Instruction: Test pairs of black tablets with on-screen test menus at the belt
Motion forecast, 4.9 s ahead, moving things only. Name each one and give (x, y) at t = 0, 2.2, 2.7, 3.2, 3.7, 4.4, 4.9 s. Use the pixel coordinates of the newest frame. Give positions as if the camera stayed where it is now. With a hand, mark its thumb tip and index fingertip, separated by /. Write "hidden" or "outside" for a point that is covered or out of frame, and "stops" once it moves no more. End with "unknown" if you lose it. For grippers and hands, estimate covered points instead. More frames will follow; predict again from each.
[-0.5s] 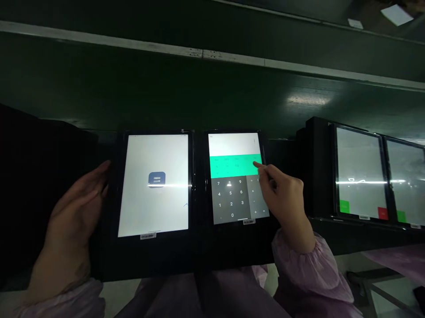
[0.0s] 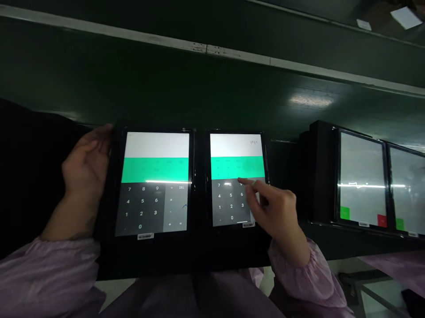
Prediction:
right hand: (249, 185)/(240, 194) (262, 182)/(252, 195) (261, 172)/(250, 174) (260, 173)/(253, 186) (184, 181)/(182, 172) (179, 187)/(171, 188) (192, 176)/(186, 177)

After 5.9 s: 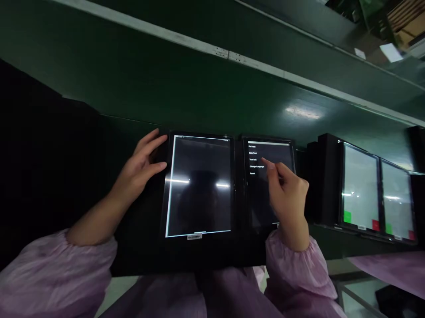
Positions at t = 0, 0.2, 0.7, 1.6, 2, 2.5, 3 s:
left hand: (170, 159)/(167, 136) (170, 150)/(170, 131) (181, 150)/(172, 128) (168, 153)/(170, 130) (183, 155)/(170, 128) (169, 145)/(173, 127) (179, 146)/(173, 125)
right hand: (269, 164)/(259, 168) (269, 164)/(258, 169) (295, 165)/(281, 182) (278, 172)/(268, 189) (294, 170)/(279, 187) (278, 158)/(264, 166) (288, 164)/(280, 182)

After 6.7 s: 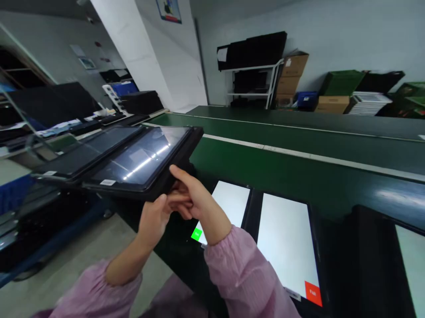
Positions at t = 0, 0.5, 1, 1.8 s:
black tray holding two tablets: (120, 159) (188, 203) (230, 230) (250, 237)

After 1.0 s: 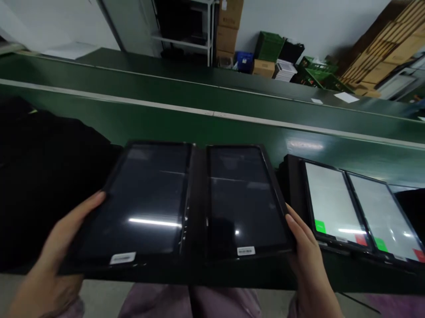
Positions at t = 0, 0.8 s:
black tray holding two tablets: (194, 205) (214, 205)
right hand: (285, 212)/(275, 202) (261, 178)/(272, 164)

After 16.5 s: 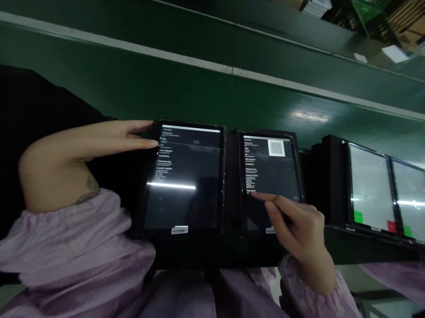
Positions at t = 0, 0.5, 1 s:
right hand: (268, 199)/(253, 203) (264, 202)/(254, 204) (280, 173)/(269, 168)

